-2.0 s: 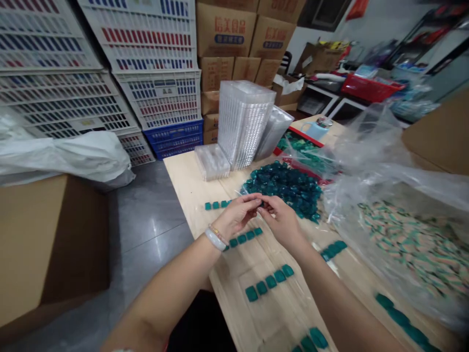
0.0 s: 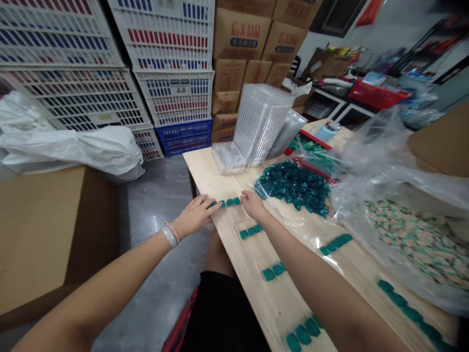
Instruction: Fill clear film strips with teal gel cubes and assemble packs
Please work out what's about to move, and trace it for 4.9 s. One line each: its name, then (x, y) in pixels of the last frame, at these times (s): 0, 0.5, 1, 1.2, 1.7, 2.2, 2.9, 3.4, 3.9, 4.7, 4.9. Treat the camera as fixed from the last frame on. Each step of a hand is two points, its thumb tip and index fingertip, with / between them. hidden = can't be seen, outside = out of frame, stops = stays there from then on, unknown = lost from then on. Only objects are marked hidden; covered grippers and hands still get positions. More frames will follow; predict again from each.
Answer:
clear film strip with five teal cubes: (227, 203) (291, 253) outside outside outside outside outside stops
left hand: (210, 222)/(221, 204) (269, 258)/(292, 252) outside outside outside outside outside outside outside outside outside
right hand: (241, 197)/(238, 194) (334, 283)/(324, 254) unknown

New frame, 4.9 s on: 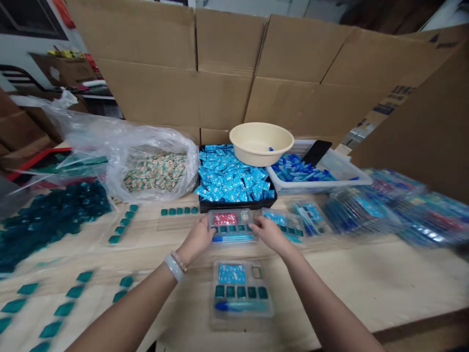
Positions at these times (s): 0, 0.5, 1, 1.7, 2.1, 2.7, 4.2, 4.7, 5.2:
clear film strip with five teal cubes: (232, 229) (232, 229) (238, 227) (240, 200) (235, 295) (240, 287) stops
clear pack tray with red packet and pen: (233, 227) (231, 226) (239, 223) (241, 199) (236, 291) (242, 288) stops
left hand: (215, 229)/(217, 218) (213, 226)/(213, 218) (220, 221)/(217, 209) (217, 201)/(218, 200) (216, 283)/(215, 264) (234, 248)/(238, 235) (238, 218)/(239, 220) (241, 220)/(240, 219) (240, 217)/(239, 216)
right hand: (249, 224)/(252, 225) (246, 217)/(247, 220) (255, 209)/(256, 205) (258, 188)/(258, 185) (250, 216)/(248, 213) (244, 213)/(241, 215) (249, 206)/(249, 206) stops

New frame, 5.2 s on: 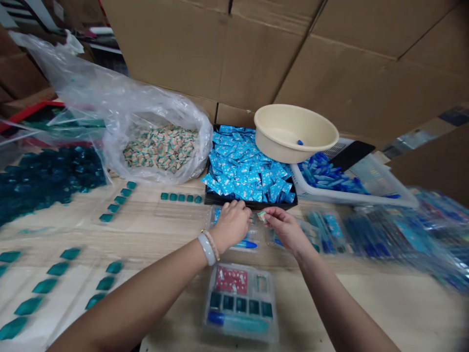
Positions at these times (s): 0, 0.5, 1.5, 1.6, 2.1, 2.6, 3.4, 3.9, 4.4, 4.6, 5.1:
small beige and green squares: (262, 216) (256, 218) (267, 217) (265, 218) (260, 218) (251, 315) (236, 256) (248, 240) (266, 226) (263, 224) (251, 223)
left hand: (251, 220)/(250, 218) (251, 230)/(251, 224) (262, 212)/(264, 217) (259, 212)/(262, 217) (261, 219)/(261, 225) (245, 321)/(256, 314) (231, 261)/(240, 252) (244, 249)/(251, 227) (182, 168)/(180, 169) (180, 167)/(177, 170) (205, 177)/(204, 183)
right hand: (264, 215)/(264, 213) (259, 217)/(255, 215) (268, 217)/(264, 212) (268, 216)/(265, 212) (270, 225)/(271, 219) (267, 287)/(269, 274) (265, 278)/(264, 262) (253, 248)/(247, 241) (268, 229)/(266, 226) (267, 228)/(263, 225) (257, 221)/(250, 219)

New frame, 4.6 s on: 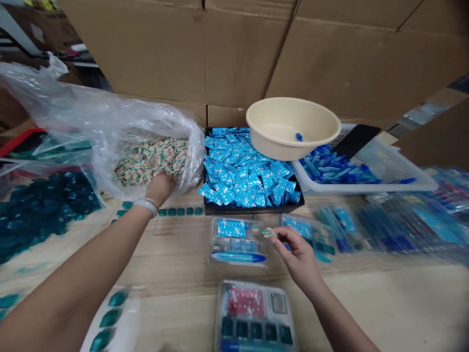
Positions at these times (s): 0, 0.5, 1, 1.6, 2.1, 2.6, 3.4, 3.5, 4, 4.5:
clear film strip with five teal cubes: (181, 211) (181, 211) (181, 211) (181, 211) (181, 211) (181, 211) (181, 211) (181, 211) (172, 221) (154, 225)
small beige and green squares: (270, 234) (256, 232) (254, 233) (250, 235) hidden hidden hidden hidden hidden hidden
small beige square: hidden (203, 195) (249, 216) (238, 194) (254, 231) hidden hidden hidden hidden hidden
left hand: (174, 181)/(172, 183) (199, 191)/(200, 198) (245, 214)/(245, 223) (185, 171)/(191, 172) (182, 196)/(181, 187) unknown
right hand: (273, 239)/(270, 235) (263, 230)/(255, 229) (253, 220)/(250, 218) (237, 197)/(240, 197) (260, 231)/(260, 234) (126, 129)/(134, 137) (188, 215)/(192, 213) (188, 216)/(192, 213) (186, 226)/(185, 221) (158, 252)/(163, 245)

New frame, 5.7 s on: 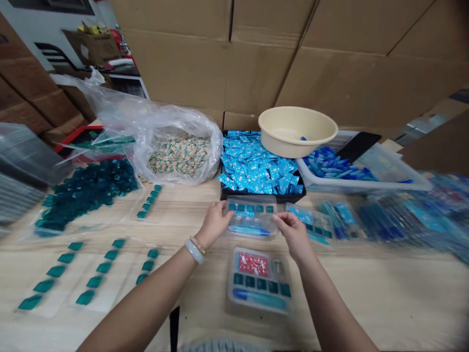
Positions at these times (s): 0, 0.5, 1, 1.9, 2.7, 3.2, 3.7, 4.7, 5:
clear film strip with five teal cubes: (251, 209) (254, 205) (269, 217) (255, 222) (253, 212) (261, 181) (234, 256) (262, 282) (262, 282)
clear pack tray with blue packet and pen: (251, 221) (251, 221) (251, 221) (255, 218) (254, 211) (261, 182) (234, 251) (260, 275) (260, 275)
left hand: (232, 211)/(228, 200) (234, 203)/(235, 197) (241, 204)/(238, 198) (240, 210)/(234, 196) (240, 202)/(239, 195) (245, 180)/(248, 177) (221, 242)/(218, 226) (244, 252)/(240, 228) (260, 217)/(262, 215)
right hand: (274, 216)/(276, 219) (282, 210)/(283, 209) (290, 208)/(289, 203) (268, 211)/(272, 212) (275, 205)/(273, 194) (275, 174)/(268, 174) (265, 210)/(261, 209) stops

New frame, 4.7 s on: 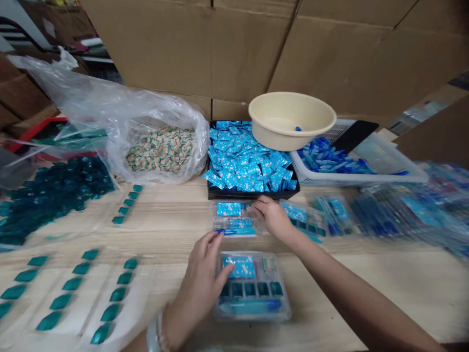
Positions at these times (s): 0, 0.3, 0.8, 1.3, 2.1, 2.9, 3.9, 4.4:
clear film strip with five teal cubes: (128, 203) (128, 203) (128, 203) (128, 203) (128, 204) (138, 208) (230, 220) (238, 223)
left hand: (229, 262)/(226, 234) (248, 220)/(251, 217) (240, 220)/(241, 215) (239, 207)/(239, 210) (132, 216)/(129, 207) (110, 252)/(110, 234) (211, 220)/(206, 214) (216, 219)/(217, 206)
right hand: (253, 208)/(250, 211) (253, 209)/(249, 210) (262, 208)/(256, 206) (264, 207)/(262, 208) (238, 216)/(238, 213) (150, 209)/(146, 206) (244, 213)/(245, 212) (263, 205)/(259, 201)

